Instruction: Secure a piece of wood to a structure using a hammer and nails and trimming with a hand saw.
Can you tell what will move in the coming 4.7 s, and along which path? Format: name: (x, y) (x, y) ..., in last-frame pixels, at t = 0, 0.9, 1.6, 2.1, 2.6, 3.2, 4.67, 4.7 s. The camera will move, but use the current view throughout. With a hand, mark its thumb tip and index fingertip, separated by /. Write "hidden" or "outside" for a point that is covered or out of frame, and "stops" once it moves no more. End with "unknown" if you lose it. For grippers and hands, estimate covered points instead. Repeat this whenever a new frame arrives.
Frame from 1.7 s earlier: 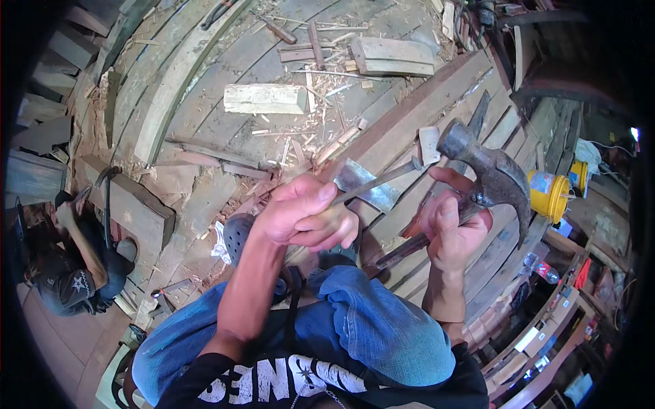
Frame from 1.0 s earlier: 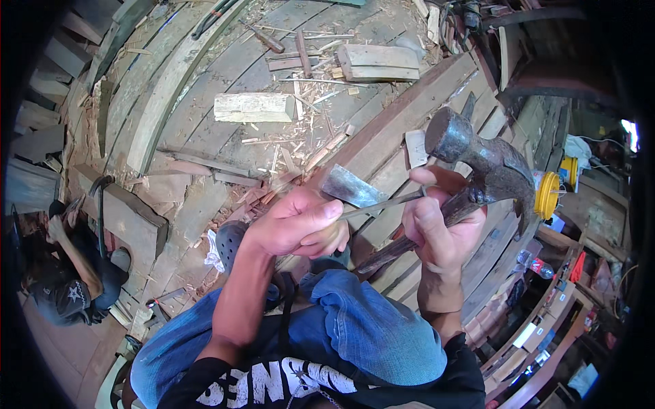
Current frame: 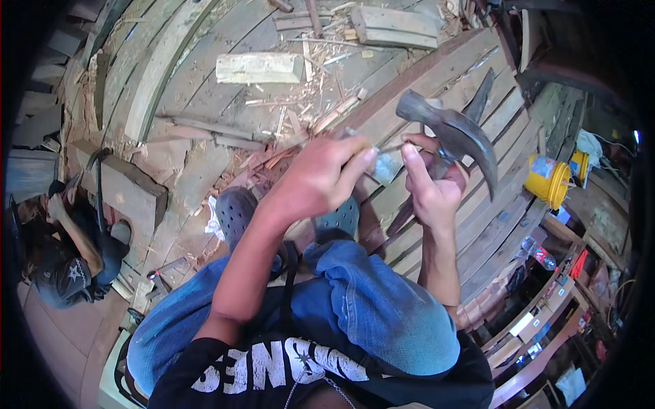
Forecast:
claw hammer: (442, 158) (371, 170) (373, 168) (375, 167) (374, 168) stops
long metal nail: (386, 149) (340, 154) (341, 158) (344, 159) (344, 157) (343, 158) hidden hidden
left hand: (371, 156)/(365, 163) (334, 157)/(331, 141) (339, 160)/(331, 162) (334, 166)/(335, 163) (334, 168)/(336, 165) (332, 169)/(331, 167) (335, 159)/(328, 161) (335, 157)/(328, 160)
right hand: (409, 148)/(409, 139) (367, 167)/(369, 158) (367, 165)/(368, 153) (366, 162)/(367, 148) (368, 166)/(366, 153) (371, 170)/(373, 155) (369, 174)/(372, 163) (371, 172)/(373, 161)

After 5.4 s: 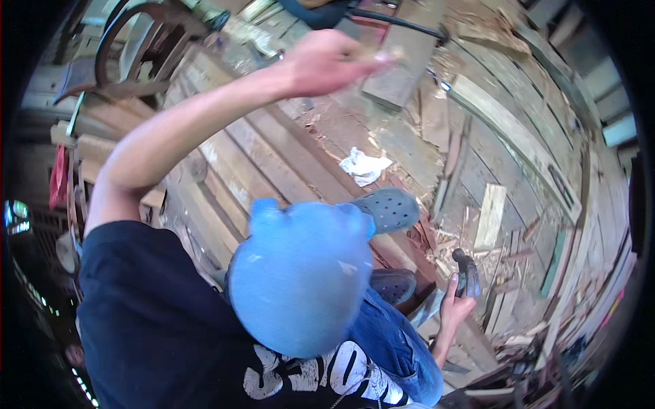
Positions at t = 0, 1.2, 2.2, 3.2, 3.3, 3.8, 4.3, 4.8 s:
claw hammer: (465, 279) (451, 301) (432, 305) (433, 293) (428, 299) (430, 294) stops
long metal nail: (383, 57) (340, 175) (407, 221) (403, 211) (403, 218) (403, 212) stops
left hand: (385, 73)/(345, 82) (355, 179)/(323, 195) (405, 228)/(402, 217) (409, 217)/(401, 205) stops
right hand: (458, 277)/(466, 270) (445, 295)/(455, 290) (433, 298)/(435, 298) (435, 288)/(439, 290) (429, 291)/(434, 293) stops

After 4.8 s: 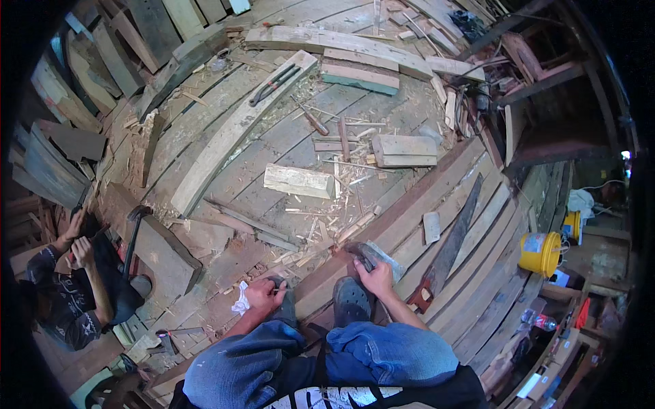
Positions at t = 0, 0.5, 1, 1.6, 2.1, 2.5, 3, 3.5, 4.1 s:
claw hammer: (364, 259) (367, 259) (356, 259) (383, 304) (375, 311) (375, 312) (373, 312) (374, 305) hidden
left hand: (284, 285)/(271, 294) (286, 286)/(275, 289) (276, 283)/(264, 292) (292, 220)/(271, 211) (391, 258)/(360, 234) (407, 267)/(382, 268) (400, 270)/(375, 268) (399, 287)/(369, 282) (431, 266)/(400, 260)
right hand: (358, 262)/(364, 253) (358, 263)/(361, 251) (350, 266)/(357, 262) (377, 308)/(386, 306) (373, 307)/(380, 308) (372, 303)/(380, 308) (368, 311)/(374, 315) (370, 312)/(374, 317) (395, 304)/(394, 308)

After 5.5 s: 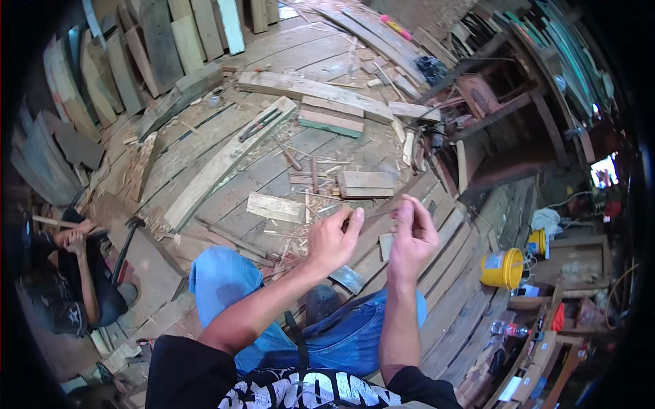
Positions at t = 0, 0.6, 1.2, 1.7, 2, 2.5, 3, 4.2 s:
long metal nail: (377, 214) (356, 213) (350, 213) (361, 209) (367, 212) (362, 210) (372, 213) (378, 207)
left hand: (360, 211)/(353, 223) (338, 203)/(345, 213) (324, 192)/(333, 202) (332, 191)/(340, 201) (338, 187)/(345, 201) (375, 226)/(373, 236) (383, 234)/(380, 242) (382, 232)/(378, 241)
right hand: (403, 204)/(404, 197) (392, 222)/(392, 210) (386, 237)/(385, 227) (394, 230)/(394, 220) (396, 236)/(394, 233) (371, 259)/(377, 256) (386, 253)/(386, 251) (371, 252)/(379, 244)

